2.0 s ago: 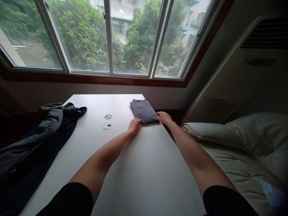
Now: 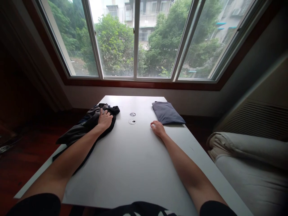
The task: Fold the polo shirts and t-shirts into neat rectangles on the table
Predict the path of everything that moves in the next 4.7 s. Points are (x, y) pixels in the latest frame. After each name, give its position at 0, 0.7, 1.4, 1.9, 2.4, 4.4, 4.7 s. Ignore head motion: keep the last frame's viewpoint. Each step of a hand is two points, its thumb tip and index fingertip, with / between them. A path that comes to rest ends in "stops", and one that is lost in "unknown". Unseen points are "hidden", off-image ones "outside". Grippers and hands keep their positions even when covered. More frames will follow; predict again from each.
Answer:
black polo shirt with striped sleeve: (97, 132) (124, 140) (120, 131) (119, 131) (131, 145) (132, 145) (127, 142)
left hand: (114, 120)/(113, 120) (139, 136)/(139, 138) (102, 129)/(102, 129) (94, 136)/(101, 132) (128, 164)/(130, 161) (111, 119)/(111, 117) (108, 119)/(109, 114)
right hand: (152, 125)/(151, 125) (145, 126)/(146, 121) (158, 125)/(155, 122) (158, 124)/(157, 120) (151, 122)/(153, 118) (151, 122)/(150, 122) (160, 118)/(158, 117)

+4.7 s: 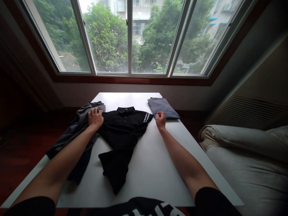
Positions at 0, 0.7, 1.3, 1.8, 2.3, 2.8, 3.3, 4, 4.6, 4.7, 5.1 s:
black polo shirt with striped sleeve: (123, 139) (119, 142) (123, 148) (121, 152) (125, 153) (128, 155) (129, 143) (130, 138) (129, 138) (129, 139) (129, 140)
left hand: (103, 117)/(103, 112) (122, 144)/(124, 135) (103, 155)/(107, 157) (97, 148)/(99, 154) (84, 166)/(89, 170) (122, 126)/(121, 121) unknown
right hand: (156, 114)/(154, 113) (125, 158)/(120, 150) (152, 173)/(150, 175) (137, 183)/(127, 170) (163, 188)/(172, 186) (136, 126)/(136, 121) (132, 114)/(135, 110) (147, 110)/(148, 106) (156, 104)/(156, 105) (155, 103)/(155, 104) (149, 104)/(149, 105)

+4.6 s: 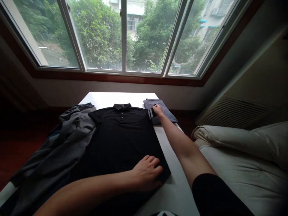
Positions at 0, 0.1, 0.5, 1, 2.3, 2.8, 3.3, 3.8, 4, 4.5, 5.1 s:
black polo shirt with striped sleeve: (124, 150) (124, 151) (124, 154) (121, 155) (123, 156) (124, 152) (124, 153) (124, 154) (125, 153) stops
left hand: (163, 187)/(163, 172) (163, 187)/(162, 179) (182, 201)/(183, 188) outside/(180, 214) (112, 121)/(113, 119) (99, 117)/(97, 116) (107, 111)/(100, 109) (99, 116)/(95, 114) (97, 112)/(96, 111) (116, 119)/(114, 116) (113, 115)/(110, 112)
right hand: (153, 107)/(153, 109) (152, 107)/(152, 108) (146, 108)/(146, 109) (129, 115)/(131, 117) (134, 115)/(136, 112) stops

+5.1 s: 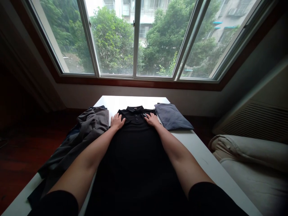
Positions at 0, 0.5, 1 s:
black polo shirt with striped sleeve: (136, 156) (137, 156) (139, 161)
left hand: (125, 118)/(122, 115) (132, 129)/(131, 123) outside/(177, 204)
right hand: (145, 117)/(147, 114) (153, 120)/(153, 117) (156, 140)/(155, 132)

